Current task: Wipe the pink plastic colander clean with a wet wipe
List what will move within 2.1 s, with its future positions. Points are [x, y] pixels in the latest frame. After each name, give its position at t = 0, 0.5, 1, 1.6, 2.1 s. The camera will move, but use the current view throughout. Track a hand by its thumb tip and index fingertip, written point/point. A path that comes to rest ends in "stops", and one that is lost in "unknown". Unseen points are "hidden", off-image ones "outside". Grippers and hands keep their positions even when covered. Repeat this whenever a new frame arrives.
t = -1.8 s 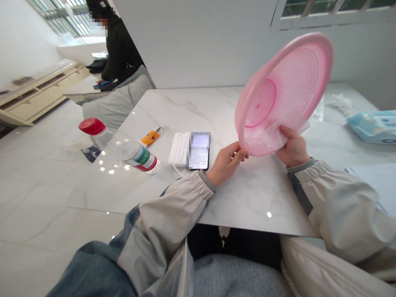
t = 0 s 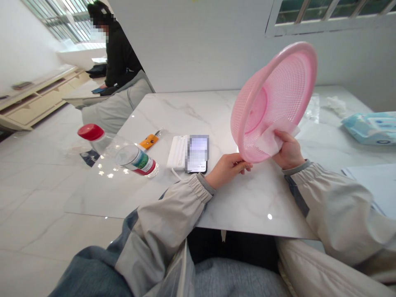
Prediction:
pink plastic colander: [274, 102] [275, 99] [276, 100] [275, 96] [284, 92]
left hand: [253, 163]/[248, 170] [251, 155]/[242, 165] [250, 159]/[245, 166] [250, 162]/[244, 171] [247, 152]/[241, 161]
right hand: [273, 130]/[273, 122] [272, 130]/[274, 120] [271, 131]/[270, 122] [265, 134]/[263, 126] [268, 132]/[274, 126]

